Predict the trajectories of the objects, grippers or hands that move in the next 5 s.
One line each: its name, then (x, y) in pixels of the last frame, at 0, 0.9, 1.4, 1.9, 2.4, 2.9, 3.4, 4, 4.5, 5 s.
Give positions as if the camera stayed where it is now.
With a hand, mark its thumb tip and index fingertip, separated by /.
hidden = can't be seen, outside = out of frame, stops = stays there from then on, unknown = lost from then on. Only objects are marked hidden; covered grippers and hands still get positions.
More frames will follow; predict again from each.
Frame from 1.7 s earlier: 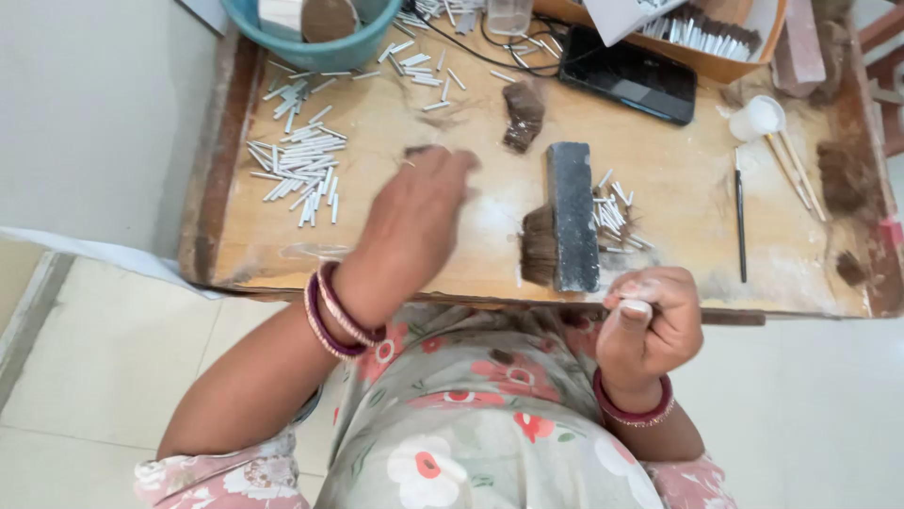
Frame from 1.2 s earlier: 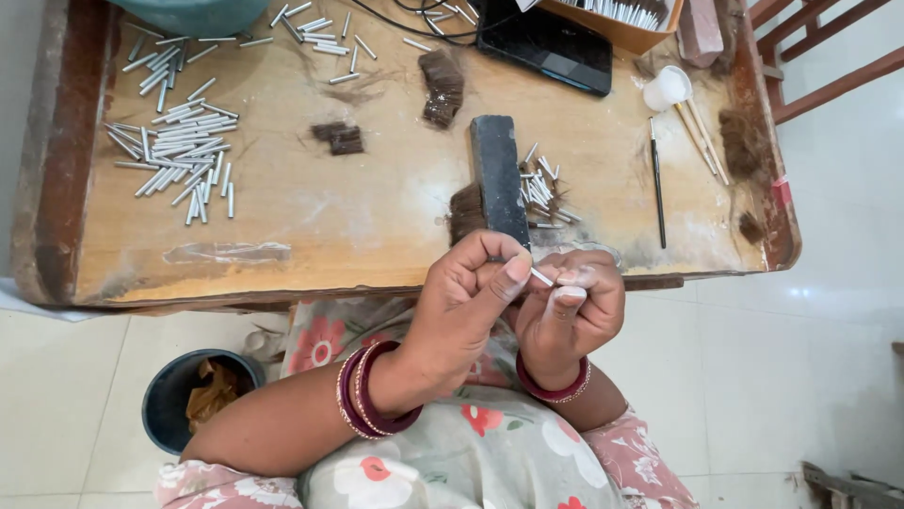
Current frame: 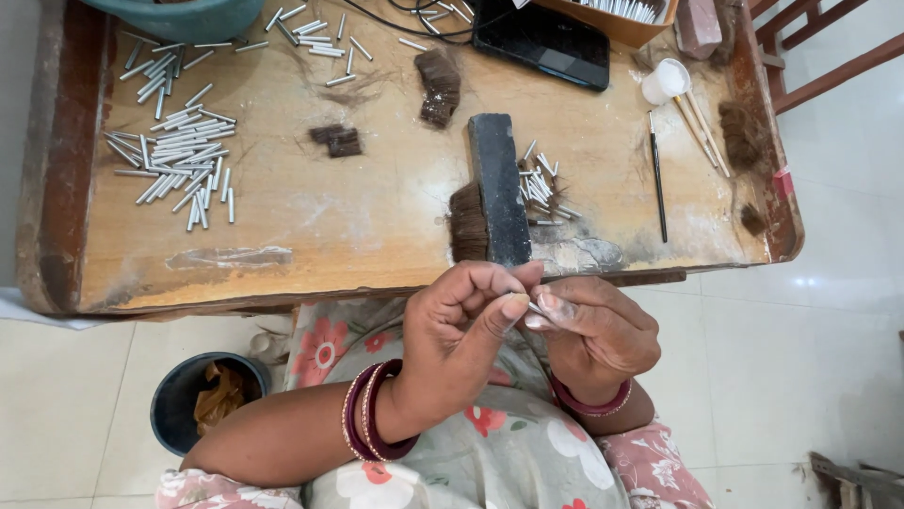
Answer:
small tuft of brown bristles: hidden hidden hidden (467, 256) (513, 287) (519, 279) (552, 286) (545, 294) hidden hidden
left hand: (513, 305)/(519, 293) (479, 288)/(451, 179) (438, 266)/(386, 190) (465, 272)/(460, 247) (486, 273)/(472, 245) (522, 289)/(510, 295) (218, 97)/(223, 92) (408, 208)/(430, 184) (523, 283)/(529, 276) (530, 304)/(538, 294)
right hand: (534, 303)/(549, 302) (545, 230)/(566, 209) (488, 265)/(502, 250) (480, 253)/(488, 249) (528, 275)/(542, 265) (523, 294)/(531, 276) (590, 285)/(587, 273) (568, 293)/(566, 280) (574, 310)/(569, 291) (556, 302)/(573, 304)

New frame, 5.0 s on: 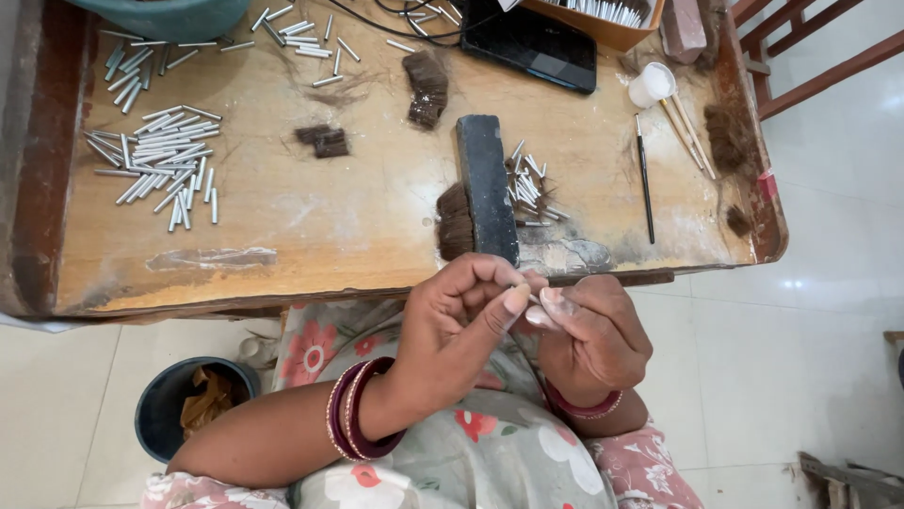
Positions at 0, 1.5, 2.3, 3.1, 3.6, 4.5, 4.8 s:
thin black paintbrush: (646, 182) (646, 182) (551, 303) (525, 299) (593, 372) (628, 233) (574, 219)
silver ferrule: (534, 298) (473, 285) (446, 252) (454, 260) (512, 324) (595, 209) (597, 205)
left hand: (515, 298)/(523, 287) (460, 292)/(459, 281) (433, 257)/(436, 249) (455, 267)/(453, 262) (495, 317)/(497, 309) (439, 225)/(419, 181) (422, 222)/(413, 199)
right hand: (541, 295)/(559, 297) (530, 254)/(523, 251) (559, 313)/(569, 303) (550, 308)/(541, 296) (515, 336)/(525, 322) (599, 226)/(609, 219) (563, 220)/(566, 215)

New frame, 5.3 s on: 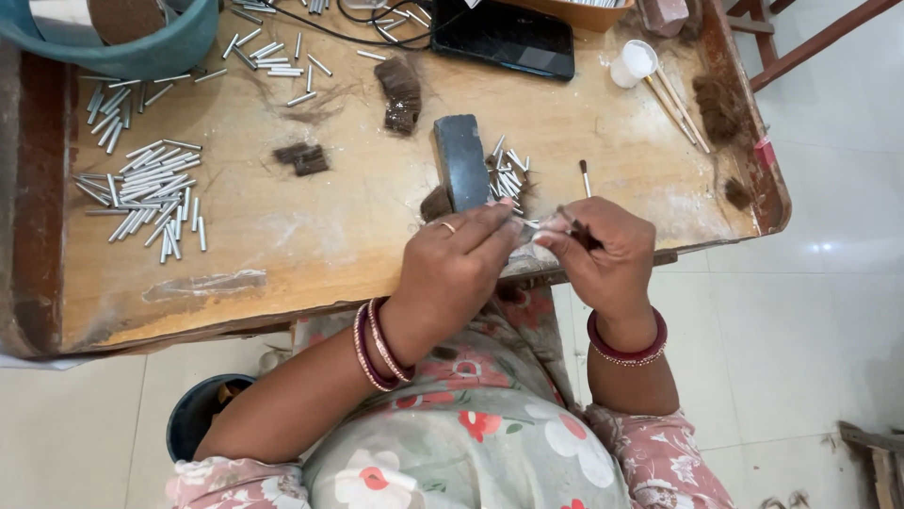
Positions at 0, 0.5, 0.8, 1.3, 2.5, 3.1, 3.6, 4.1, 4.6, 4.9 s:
thin black paintbrush: (576, 233) (559, 219) (616, 203) (610, 188) (520, 273) (580, 348) (598, 368) (591, 353) (541, 230) (564, 231)
dark rectangular block: (465, 184) (465, 184) (465, 184) (460, 170) (445, 189) (445, 189) (445, 189) (445, 189) (460, 182) (452, 177)
silver ferrule with bristles: (528, 225) (522, 220) (561, 201) (574, 177) (573, 186) stops
silver ferrule with bristles: hidden hidden hidden hidden (450, 233) (508, 284) (503, 312) (509, 296) (565, 185) (565, 185)
left hand: (508, 241)/(510, 221) (514, 212)/(508, 199) (514, 206)/(511, 187) (496, 232)/(502, 233) (447, 231)/(450, 227) (506, 304)/(503, 292) (480, 293)/(490, 295) (505, 311)/(508, 308) (459, 270)/(461, 182) (494, 273)/(489, 177)
right hand: (537, 231)/(553, 225) (534, 225)/(542, 212) (576, 212)/(583, 203) (584, 194)/(591, 186) (536, 271)/(542, 269) (515, 312)/(523, 293) (514, 324)/(525, 315) (525, 327)/(527, 309) (523, 233)/(524, 222) (552, 230)/(561, 226)

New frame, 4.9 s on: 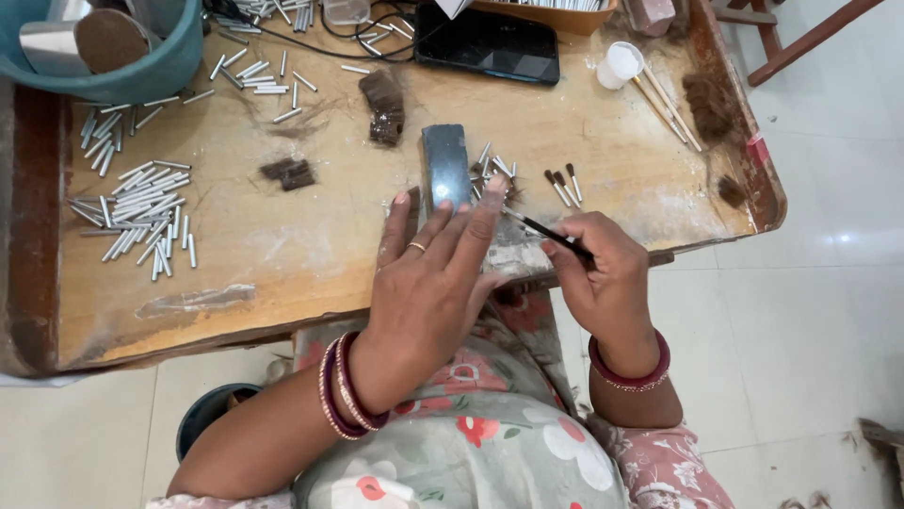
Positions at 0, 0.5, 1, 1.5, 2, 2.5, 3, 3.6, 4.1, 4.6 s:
thin black paintbrush: (562, 240) (568, 291) (530, 284) (584, 356) (611, 374) (592, 343) (573, 241) (557, 361) (515, 286) (517, 294)
silver ferrule with bristles: hidden (496, 259) (457, 255) (511, 313) (514, 330) (512, 302) (555, 200) stops
silver ferrule with bristles: hidden hidden hidden hidden hidden hidden hidden (495, 291) (434, 256) (441, 267)
left hand: (494, 283)/(487, 188) (498, 284)/(498, 269) (454, 257)/(456, 251) (513, 323)/(504, 308) (493, 308)/(501, 312) (519, 318)/(521, 306) (449, 251)/(437, 228) (494, 302)/(502, 301) (427, 263)/(432, 255) (446, 271)/(444, 275)
right hand: (552, 239)/(561, 235) (555, 306)/(556, 244) (533, 287)/(542, 272) (523, 324)/(532, 307) (530, 346)/(539, 328) (523, 316)/(531, 303) (563, 245)/(571, 239) (506, 310)/(520, 305) (523, 291)/(529, 277) (515, 295)/(525, 284)

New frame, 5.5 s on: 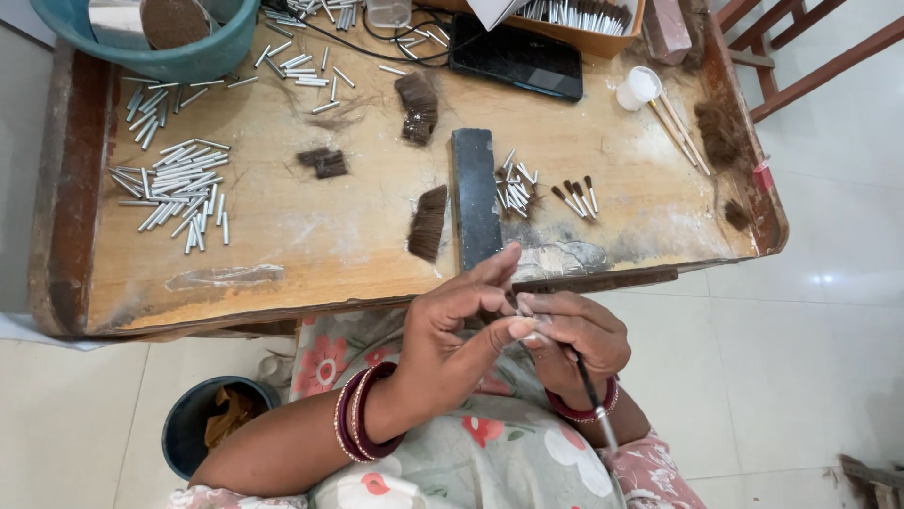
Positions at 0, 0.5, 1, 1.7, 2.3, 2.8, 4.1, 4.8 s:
thin black paintbrush: (585, 376) (601, 213) (522, 142) (537, 175) (556, 292) (526, 280) (577, 381) (541, 174)
silver ferrule with bristles: (520, 311) (569, 203) hidden hidden hidden hidden hidden hidden
silver ferrule with bristles: hidden hidden hidden hidden (499, 251) (460, 247) (511, 308) hidden
left hand: (524, 326)/(523, 320) (433, 234)/(413, 200) (412, 228)/(401, 205) (406, 230)/(392, 207) (496, 265)/(501, 252) (457, 250)/(456, 250) (510, 320)/(512, 317) (434, 235)/(422, 216)
right hand: (527, 330)/(535, 320) (576, 215)/(584, 207) (520, 163)/(522, 151) (534, 189)/(546, 186) (507, 276)/(555, 227) (533, 284)/(539, 270) (519, 341)/(530, 331) (533, 184)/(539, 180)

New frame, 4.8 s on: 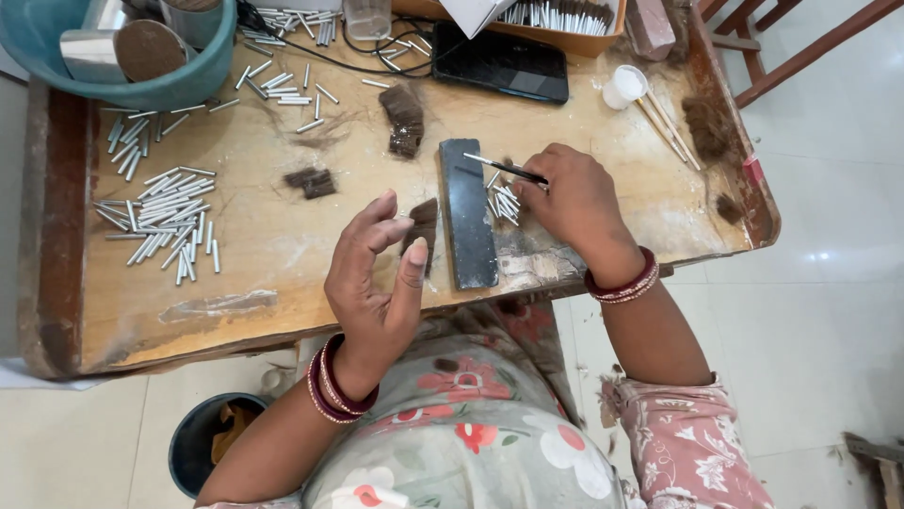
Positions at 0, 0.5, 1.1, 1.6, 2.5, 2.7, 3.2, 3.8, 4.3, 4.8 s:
thin black paintbrush: (525, 174) (528, 309) (513, 285) (519, 305) (561, 384) (557, 377) (559, 191) (557, 306) (513, 289) (520, 303)
silver ferrule with bristles: hidden (488, 258) (447, 255) (459, 281) (500, 315) (501, 310) hidden hidden hidden hidden
silver ferrule with bristles: hidden hidden hidden hidden hidden hidden hidden (507, 279) (444, 256) (447, 267)
left hand: (418, 245)/(404, 226) (486, 271)/(488, 261) (440, 260)/(442, 254) (465, 287)/(463, 287) (503, 328)/(508, 324) (503, 324)/(518, 319) (417, 224)/(398, 190) (493, 305)/(503, 279) (441, 262)/(443, 256) (441, 272)/(450, 264)
right hand: (518, 184)/(523, 179) (490, 287)/(533, 246) (527, 287)/(532, 278) (508, 312)/(523, 287) (512, 333)/(520, 328) (512, 352)/(515, 340) (550, 195)/(552, 182) (512, 303)/(522, 289) (523, 293)/(529, 281) (512, 303)/(527, 288)

